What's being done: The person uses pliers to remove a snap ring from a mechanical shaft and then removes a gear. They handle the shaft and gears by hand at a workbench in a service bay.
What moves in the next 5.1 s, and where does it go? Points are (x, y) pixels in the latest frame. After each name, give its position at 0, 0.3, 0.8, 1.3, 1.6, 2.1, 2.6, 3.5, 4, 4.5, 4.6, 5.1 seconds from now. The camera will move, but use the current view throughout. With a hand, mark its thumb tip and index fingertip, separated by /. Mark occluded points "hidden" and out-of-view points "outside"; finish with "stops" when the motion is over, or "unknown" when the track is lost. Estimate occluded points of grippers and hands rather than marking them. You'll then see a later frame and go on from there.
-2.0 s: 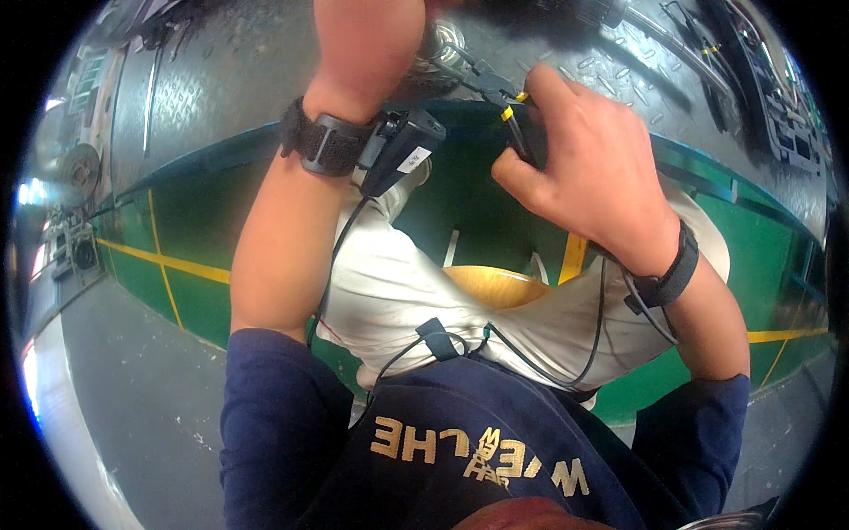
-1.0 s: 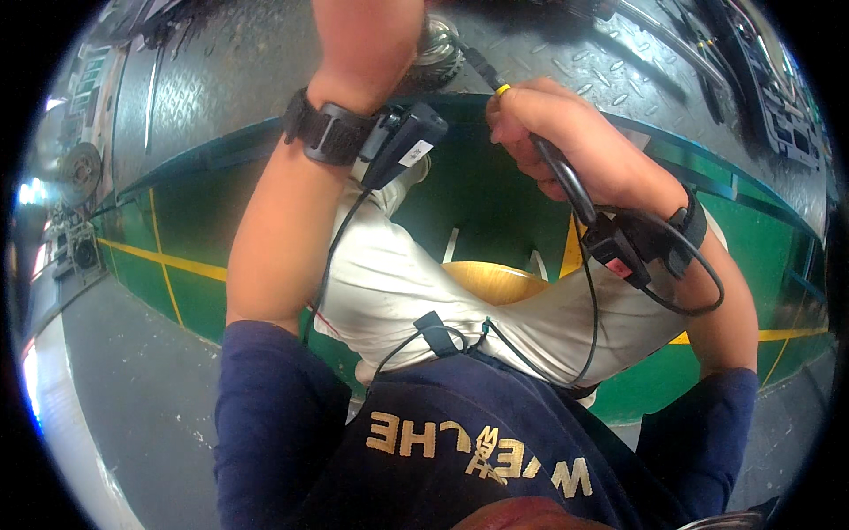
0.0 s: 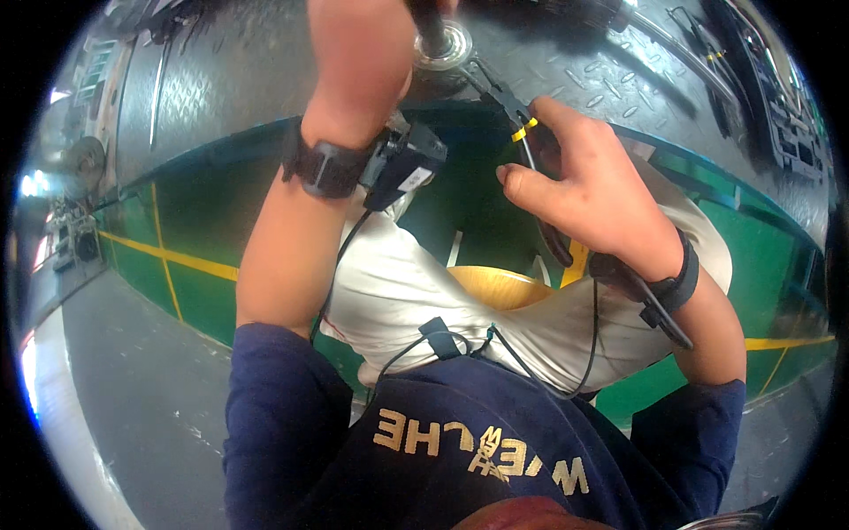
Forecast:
black snap ring pliers with yellow bands: (523, 129) (555, 106) (560, 98) (566, 87) (560, 82) (538, 74) (541, 65) (531, 84) (527, 85) (520, 97) (519, 97) (513, 105)
short steel shaft with bearing and helical gear: (435, 34) (439, 39) (426, 42) (443, 43) (444, 44) (441, 43) (443, 41) (438, 55) stops
right hand: (511, 172)/(545, 154) (533, 146)/(562, 134) (549, 133)/(565, 121) (560, 117)/(565, 65) (562, 105)/(559, 56) (552, 98)/(540, 47) (547, 94)/(542, 46) (534, 113)/(528, 59) (527, 111)/(528, 64) (525, 125)/(525, 67) (526, 125)/(526, 67) (535, 127)/(527, 68)

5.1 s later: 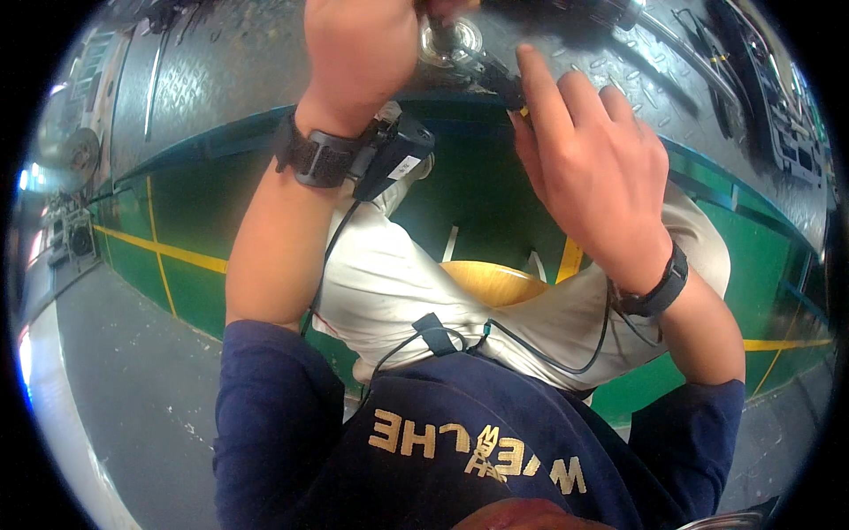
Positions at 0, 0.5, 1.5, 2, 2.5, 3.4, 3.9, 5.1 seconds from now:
black snap ring pliers with yellow bands: (515, 95) (524, 103) (527, 95) (571, 92) (636, 63) (534, 101) (525, 96) (523, 104)
short steel shaft with bearing and helical gear: (444, 37) (447, 38) (465, 42) (453, 36) (430, 19) (333, 9) (327, 8) outside
left hand: outside outside outside outside outside outside/(237, 0) outside outside
right hand: (537, 118)/(530, 58) (521, 131)/(535, 93) (514, 109)/(558, 111) (535, 108)/(583, 125) (681, 39)/(553, 37) (542, 164)/(533, 82) (542, 142)/(523, 42) (531, 147)/(546, 102)

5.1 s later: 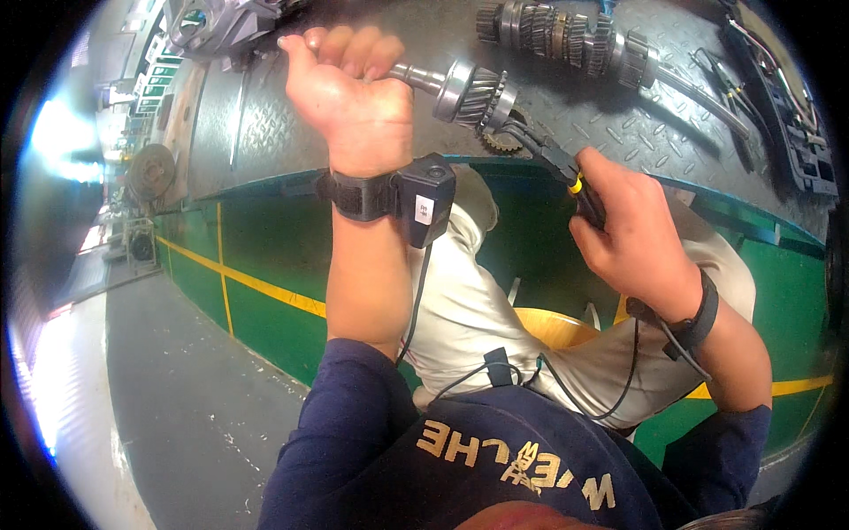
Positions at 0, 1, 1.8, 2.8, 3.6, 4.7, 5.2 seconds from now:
black snap ring pliers with yellow bands: (574, 182) (575, 165) (572, 153) (530, 196) (529, 194) (542, 167) (551, 159)
short steel shaft with bearing and helical gear: (444, 86) (457, 79) (457, 75) (410, 82) (409, 84) (410, 68) (421, 68)
left hand: (280, 39)/(314, 42) (297, 40)/(336, 43) (318, 35)/(346, 49) (385, 51)/(373, 68) (338, 33)/(350, 70) (269, 50)/(294, 59) (264, 46)/(295, 58)
right hand: (581, 215)/(591, 181) (563, 220)/(563, 202) (562, 199)/(554, 194) (533, 265)/(533, 230) (520, 251)/(527, 222) (528, 205)/(545, 198) (532, 196)/(540, 196)

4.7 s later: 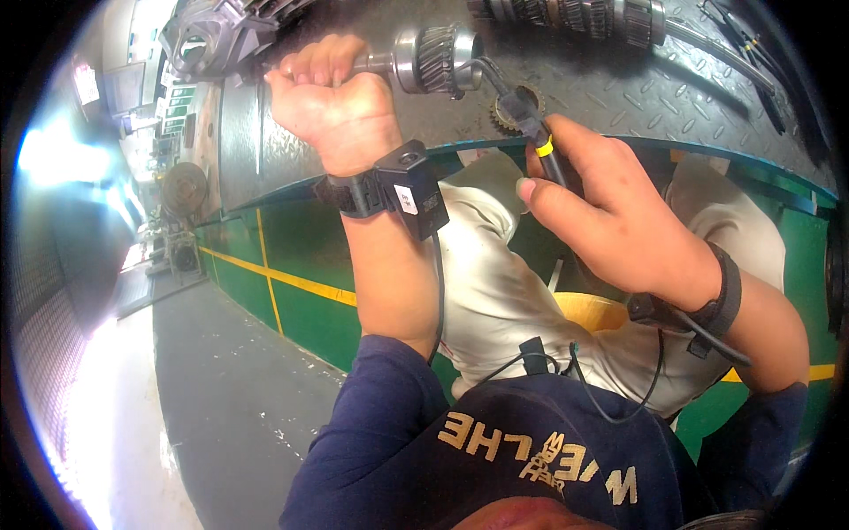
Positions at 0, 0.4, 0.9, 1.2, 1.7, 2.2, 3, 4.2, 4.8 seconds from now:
black snap ring pliers with yellow bands: (545, 146) (552, 136) (565, 123) (602, 140) (597, 131) (590, 141) (595, 128) (600, 139) (600, 141)
short steel shaft with bearing and helical gear: (405, 62) (413, 61) (433, 68) (448, 74) (464, 74) (467, 75) hidden hidden (450, 72)
left hand: (263, 69)/(286, 74) (256, 67)/(284, 73) (233, 66)/(281, 59) (242, 43)/(298, 41) (270, 8)/(322, 20) (270, 9)/(318, 19) unknown
right hand: (533, 188)/(554, 179) (533, 179)/(548, 177) (558, 147)/(566, 175) (585, 178)/(608, 158) (584, 174)/(617, 150) (582, 181)/(609, 146) (586, 174)/(617, 144) (597, 186)/(610, 149) (603, 184)/(607, 122)

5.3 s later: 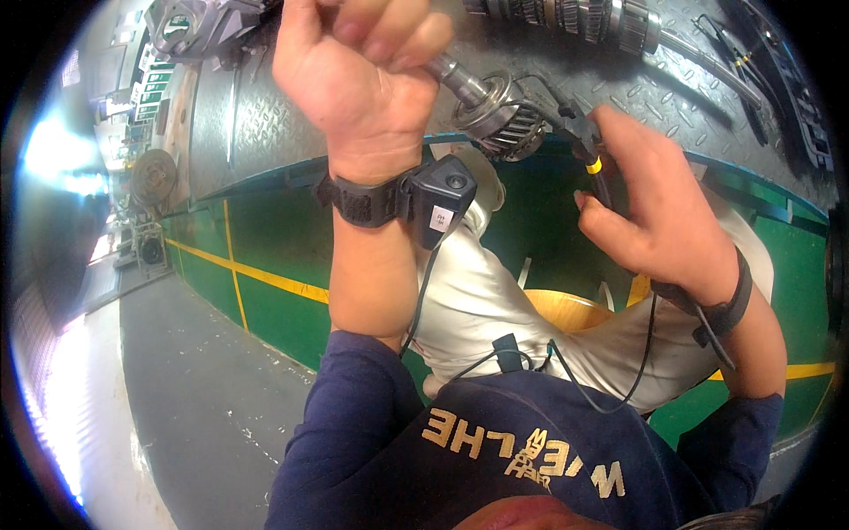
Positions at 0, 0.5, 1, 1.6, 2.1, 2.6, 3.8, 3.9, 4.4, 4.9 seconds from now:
black snap ring pliers with yellow bands: (594, 159) (594, 159) (595, 159) (601, 172) (600, 173) (595, 184) (597, 168) (597, 168) (601, 165) (606, 169)
short steel shaft with bearing and helical gear: (460, 79) (463, 86) (466, 94) (453, 88) (456, 105) (458, 122) (482, 118) (482, 119) (508, 122) (515, 118)
right hand: (592, 200)/(606, 146) (600, 186)/(592, 155) (599, 186)/(589, 149) (601, 191)/(581, 152) (599, 213)/(576, 158) (602, 218)/(581, 165) (603, 202)/(598, 152) (600, 203)/(605, 159) (604, 205)/(593, 137) (611, 209)/(604, 140)

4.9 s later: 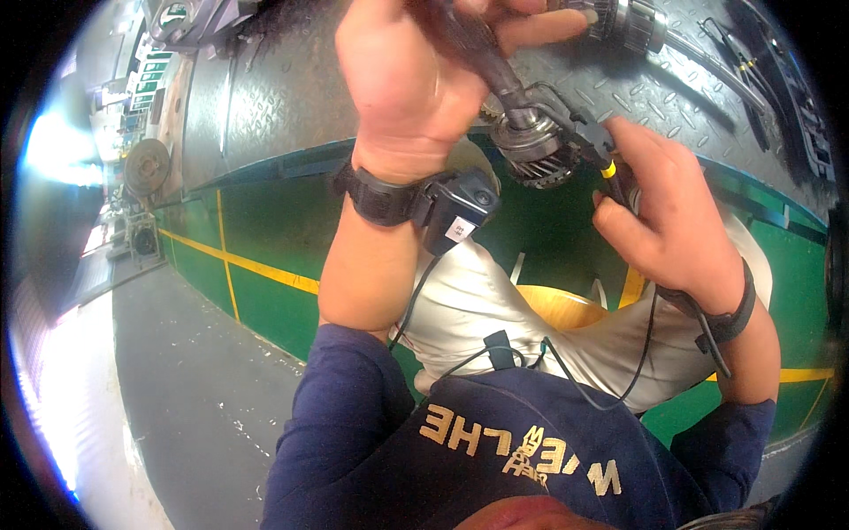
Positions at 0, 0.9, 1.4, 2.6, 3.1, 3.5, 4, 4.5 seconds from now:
black snap ring pliers with yellow bands: (608, 164) (626, 142) (637, 129) (640, 136) (630, 134) (627, 138) (625, 141) (620, 138)
short steel shaft with bearing and helical gear: (515, 106) (548, 117) (557, 121) (504, 87) (475, 72) (495, 81) stops
left hand: outside outside outside outside outside/(385, 1) outside/(439, 20) outside/(469, 13) outside/(475, 6)
right hand: (611, 206)/(606, 133) (612, 170)/(640, 146) (618, 157)/(641, 127) (618, 171)/(634, 138) (608, 165)/(642, 150) (616, 167)/(644, 146) (611, 169)/(636, 149) (606, 168)/(634, 151)

